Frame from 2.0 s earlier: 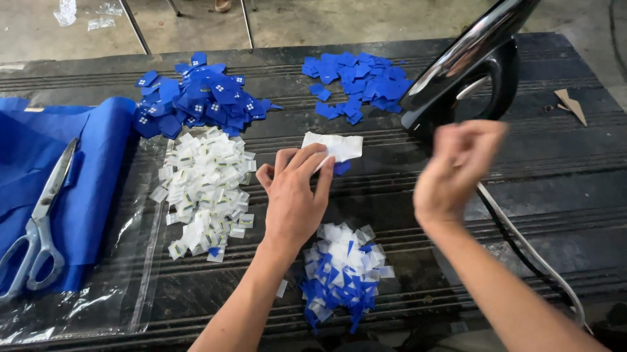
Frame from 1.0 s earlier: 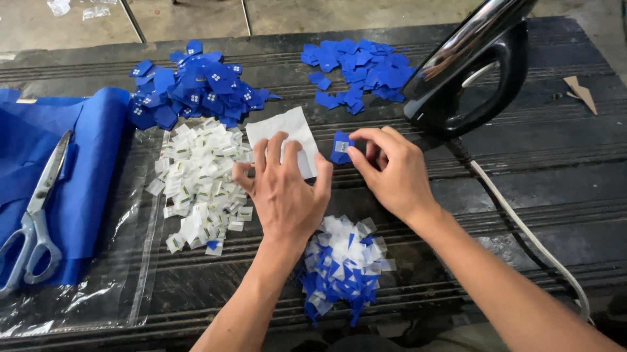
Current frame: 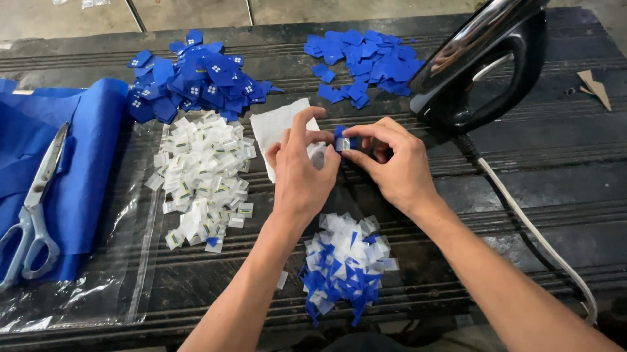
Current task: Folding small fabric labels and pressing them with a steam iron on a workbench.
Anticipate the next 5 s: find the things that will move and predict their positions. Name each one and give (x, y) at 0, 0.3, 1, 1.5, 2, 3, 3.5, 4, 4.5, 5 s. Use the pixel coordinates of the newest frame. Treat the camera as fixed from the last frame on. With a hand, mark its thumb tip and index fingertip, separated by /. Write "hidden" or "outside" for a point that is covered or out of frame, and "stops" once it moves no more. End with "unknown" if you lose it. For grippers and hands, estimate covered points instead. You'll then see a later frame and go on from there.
blue fabric piece: (341, 141) (338, 143) (336, 146) (336, 149) (330, 147) (333, 146) stops
small translucent transfer label: (343, 144) (340, 146) (339, 148) (341, 150) (353, 153) hidden hidden hidden hidden hidden
left hand: (331, 154)/(323, 112) (333, 142)/(321, 115) (329, 139)/(317, 117) (328, 140)/(315, 118) (320, 136)/(309, 122) (322, 136)/(311, 121) (322, 137)/(310, 121) (324, 139)/(312, 120) (324, 139)/(313, 121) (330, 141)/(317, 126)
right hand: (344, 152)/(344, 131) (343, 154)/(343, 133) (348, 148)/(346, 135) (348, 148)/(346, 140) (356, 159)/(357, 145) (362, 132)/(361, 103) (333, 158)/(336, 116) (332, 156)/(337, 120) (336, 158)/(337, 122) (337, 152)/(338, 125)

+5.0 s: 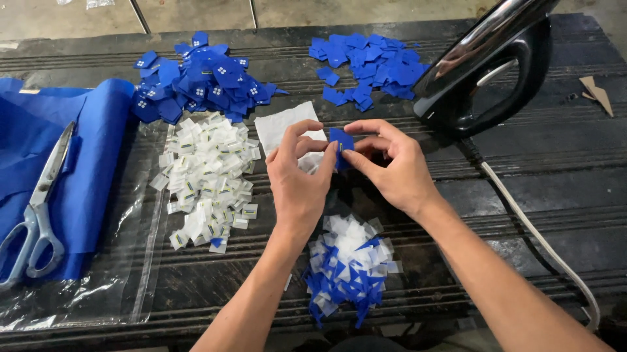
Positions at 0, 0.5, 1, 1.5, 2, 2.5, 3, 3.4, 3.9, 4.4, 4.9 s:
white pressing cloth: (292, 140) (292, 140) (292, 140) (292, 140) (297, 130) (297, 131) (297, 131) (297, 131) (299, 129) (293, 128) (291, 129)
blue fabric piece: (341, 148) (303, 118) (243, 91) stops
blue fabric piece: hidden hidden hidden (362, 93) (362, 93) (362, 93) (359, 93) (367, 94) (357, 144) (350, 151) (351, 153)
left hand: (335, 144)/(323, 129) (301, 121)/(299, 117) (242, 89)/(238, 89) (316, 135)/(320, 125) (339, 142)/(327, 128) (337, 141)/(328, 127) (335, 141)/(329, 126) (334, 142)/(328, 128) (322, 153)/(328, 127) (317, 150)/(319, 124) (310, 142)/(316, 127)
right hand: (342, 155)/(343, 128) (348, 146)/(349, 132) (349, 150)/(349, 140) (353, 142)/(347, 133) (344, 131)/(350, 108) (344, 131)/(354, 105) (345, 131)/(357, 105) (363, 125)/(365, 93) (375, 139)/(362, 140) (352, 156)/(351, 142) (355, 150)/(354, 136)

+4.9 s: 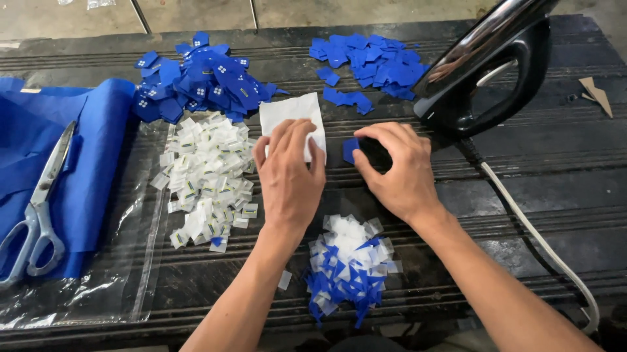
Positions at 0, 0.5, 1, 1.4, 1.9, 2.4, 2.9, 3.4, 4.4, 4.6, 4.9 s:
small translucent transfer label: hidden (210, 155) (247, 133) (351, 127) (358, 139) (358, 139) (359, 142) (357, 143) (351, 134) (360, 134) (349, 144)
left hand: (311, 142)/(316, 127) (221, 165)/(209, 151) (250, 139)/(248, 120) (349, 136)/(349, 129) (353, 143)/(358, 138) (353, 148)/(354, 119) (356, 144)/(360, 120) (353, 138)/(362, 129) (345, 131)/(348, 123) (346, 145)/(345, 144) (347, 156)/(345, 154)
right hand: (355, 150)/(354, 137) (353, 154)/(357, 135) (353, 153)/(357, 133) (358, 140)/(360, 127) (358, 145)/(359, 125) (361, 144)/(356, 131) (370, 144)/(363, 116) (358, 149)/(361, 134) (348, 138)/(355, 134) (357, 139)/(360, 132) (355, 146)/(351, 142)

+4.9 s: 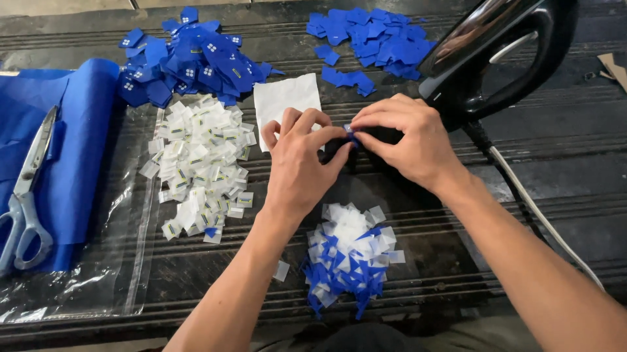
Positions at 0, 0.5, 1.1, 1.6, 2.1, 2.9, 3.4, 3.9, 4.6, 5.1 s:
right hand: (355, 130)/(351, 126) (354, 131)/(349, 118) (349, 131)/(347, 116) (350, 132)/(346, 117) (355, 130)/(348, 117) (354, 133)/(354, 108) (354, 133)/(354, 110) (356, 133)/(356, 108) (353, 134)/(353, 110) (352, 133)/(352, 112)

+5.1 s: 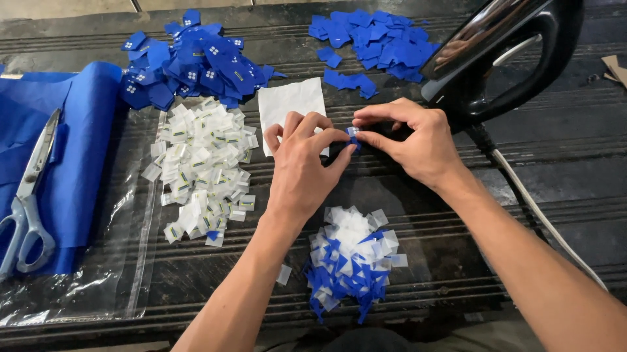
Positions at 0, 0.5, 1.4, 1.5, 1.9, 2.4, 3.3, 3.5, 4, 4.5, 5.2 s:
white pressing cloth: (292, 116) (292, 116) (292, 116) (292, 116) (287, 107) (359, 134) (357, 148) (360, 151) stops
black steam iron: (504, 55) (504, 55) (504, 55) (504, 55) (504, 55) (504, 55) (504, 55) (504, 55) (504, 55) (504, 55) (515, 32)
left hand: (351, 146)/(349, 142) (352, 146)/(348, 141) (329, 150)/(345, 124) (318, 159)/(332, 116) (299, 132)/(309, 109) (353, 184)/(366, 119) (329, 134)/(312, 104) (333, 134)/(310, 106) (344, 146)/(341, 131) stops
right hand: (355, 136)/(354, 114) (355, 139)/(355, 114) (369, 116)/(364, 104) (371, 114)/(366, 104) (373, 109)/(366, 103) (385, 107)/(390, 75) (379, 124)/(389, 98) (382, 122)/(395, 102) (372, 131)/(376, 120) (374, 133)/(378, 122) (536, 74)/(556, 78)

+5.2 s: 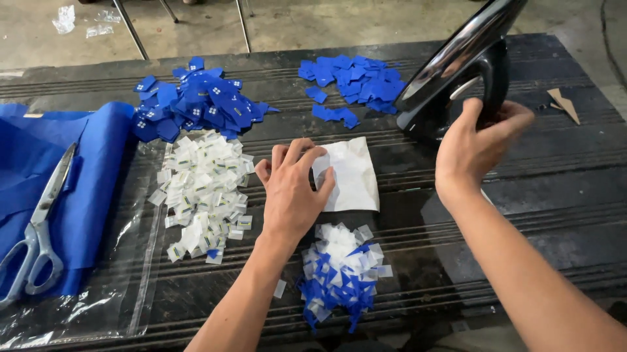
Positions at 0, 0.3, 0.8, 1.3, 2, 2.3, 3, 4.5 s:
black steam iron: (458, 74) (448, 69) (409, 123) (424, 145) (422, 153) (425, 154) (424, 156) (467, 76)
right hand: (480, 105)/(496, 108) (468, 89)/(470, 84) (412, 93)/(439, 116) (407, 96)/(437, 101) (396, 117)/(427, 126) (399, 117)/(429, 129) (397, 121)/(426, 127) (526, 76)/(501, 94)

